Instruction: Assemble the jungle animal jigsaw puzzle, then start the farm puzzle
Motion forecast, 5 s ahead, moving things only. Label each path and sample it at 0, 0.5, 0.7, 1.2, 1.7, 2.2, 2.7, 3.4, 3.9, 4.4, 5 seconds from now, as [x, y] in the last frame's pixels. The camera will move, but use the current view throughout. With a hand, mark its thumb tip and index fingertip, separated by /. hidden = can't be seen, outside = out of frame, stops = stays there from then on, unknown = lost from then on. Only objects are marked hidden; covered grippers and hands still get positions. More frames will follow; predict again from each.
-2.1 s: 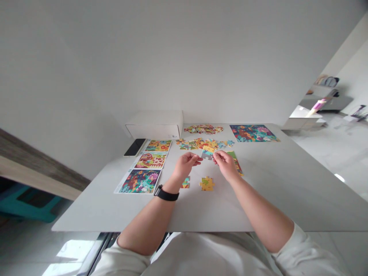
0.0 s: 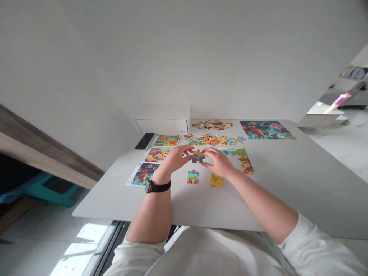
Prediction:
gray, blue and yellow puzzle piece: [198, 156] [194, 165] [193, 165] [194, 166] stops
orange puzzle piece with brown stripe: [189, 137] [189, 137] [189, 137] [189, 137] [189, 137] [189, 137] [189, 137] [189, 137] [187, 136] [202, 141] [205, 149]
left hand: [194, 156]/[195, 150] [192, 168]/[193, 160] [191, 168]/[193, 161] [191, 168]/[193, 163] [191, 169]/[192, 163] [191, 169]/[191, 162] [183, 149]/[186, 147] [186, 139]/[184, 136] [185, 138]/[184, 136] [200, 140]/[197, 145] [202, 149]/[200, 152]
right hand: [203, 163]/[200, 158] [198, 170]/[195, 165] [198, 171]/[195, 166] [199, 171]/[196, 167] [199, 176]/[195, 174] [200, 176]/[196, 174] [201, 176]/[195, 172] [211, 164]/[207, 163] [213, 161]/[209, 162] [217, 151]/[214, 151] [211, 154]/[211, 158]

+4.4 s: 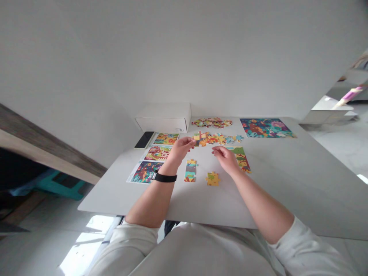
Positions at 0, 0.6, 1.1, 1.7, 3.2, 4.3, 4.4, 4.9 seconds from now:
orange puzzle piece with brown stripe: [199, 140] [202, 149] [201, 150] [189, 145] [192, 156] [191, 161] stops
left hand: [196, 140]/[194, 144] [199, 149]/[197, 152] [201, 152]/[198, 150] [188, 146]/[186, 147] [189, 158]/[190, 151] [190, 157]/[189, 152] [187, 152]/[186, 146] [189, 144]/[188, 138]
right hand: [214, 151]/[212, 150] [208, 153]/[208, 157] [206, 155]/[207, 159] [204, 152]/[201, 142] [197, 158]/[194, 155] [195, 165]/[194, 160] [195, 161]/[193, 156] [210, 137]/[208, 135]

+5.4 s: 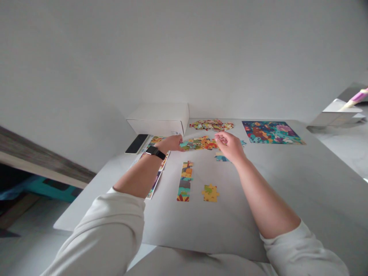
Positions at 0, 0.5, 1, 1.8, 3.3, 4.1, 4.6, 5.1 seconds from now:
teal and green puzzle piece: [185, 145] [190, 143] [206, 154] [209, 139] [209, 145] [209, 154] [199, 182] [198, 192]
left hand: [183, 151]/[181, 143] [186, 146]/[185, 142] [205, 146]/[206, 138] [204, 136]/[200, 140] [205, 141]/[202, 144] [206, 150]/[205, 150] [198, 172]/[198, 172] [191, 177]/[190, 177]
right hand: [216, 139]/[213, 137] [212, 142]/[209, 139] [208, 149]/[206, 146] [211, 140]/[217, 140] [209, 146]/[212, 146] [210, 152]/[211, 147] [206, 186]/[203, 179] [205, 197]/[201, 192]

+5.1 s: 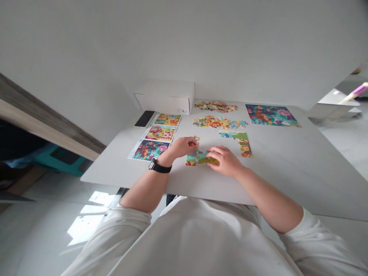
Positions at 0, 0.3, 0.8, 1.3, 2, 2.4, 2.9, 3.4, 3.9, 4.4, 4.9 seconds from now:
left hand: [197, 147]/[196, 148] [195, 153]/[191, 150] [195, 158]/[192, 152] stops
right hand: [209, 163]/[206, 159] [208, 166]/[205, 161] [207, 166]/[204, 162] [208, 166]/[204, 162] [216, 167]/[210, 159] [214, 168]/[210, 163] [214, 168]/[210, 164] [215, 168]/[210, 165] [216, 167]/[208, 159] [216, 167]/[208, 159] [222, 167]/[214, 160]

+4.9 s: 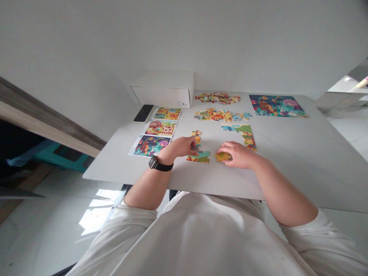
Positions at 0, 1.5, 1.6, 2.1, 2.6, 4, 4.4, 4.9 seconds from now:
green treetop puzzle piece: hidden hidden hidden [196, 116] [190, 111] [218, 106] [216, 103] [213, 108]
left hand: [196, 155]/[194, 147] [196, 131]/[195, 124] [194, 125]/[193, 117] [198, 121]/[196, 112] [189, 116]/[189, 105] [215, 111]/[221, 98] [211, 103]/[210, 91] [212, 106]/[209, 103]
right hand: [224, 161]/[216, 155] [244, 137]/[239, 133] [244, 132]/[240, 128] [229, 116]/[226, 114] [229, 115]/[225, 117] [224, 109]/[223, 105] [218, 105]/[221, 107] [214, 109]/[218, 112]

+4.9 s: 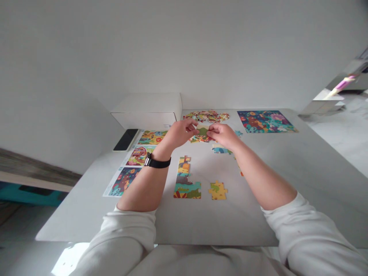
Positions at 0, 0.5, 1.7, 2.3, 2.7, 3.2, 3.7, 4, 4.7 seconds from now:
green treetop puzzle piece: [202, 132] [199, 136] [185, 153] stops
yellow and green puzzle piece: hidden hidden [180, 135] [180, 135] [180, 135] [180, 135] [180, 135] [180, 135] [188, 121]
left hand: [200, 131]/[197, 128] [195, 134]/[196, 132] [182, 151]/[181, 151] [184, 157]/[185, 149] [184, 156]/[185, 149] [185, 154]/[185, 148] [187, 147]/[186, 144] [190, 139]/[190, 132] [189, 131]/[185, 117]
right hand: [204, 133]/[208, 135] [202, 136]/[202, 135] [198, 164]/[189, 165] [197, 166]/[187, 166] [197, 166]/[187, 166] [197, 165]/[187, 165] [197, 164]/[187, 165] [202, 155]/[195, 153] [209, 137]/[207, 134]

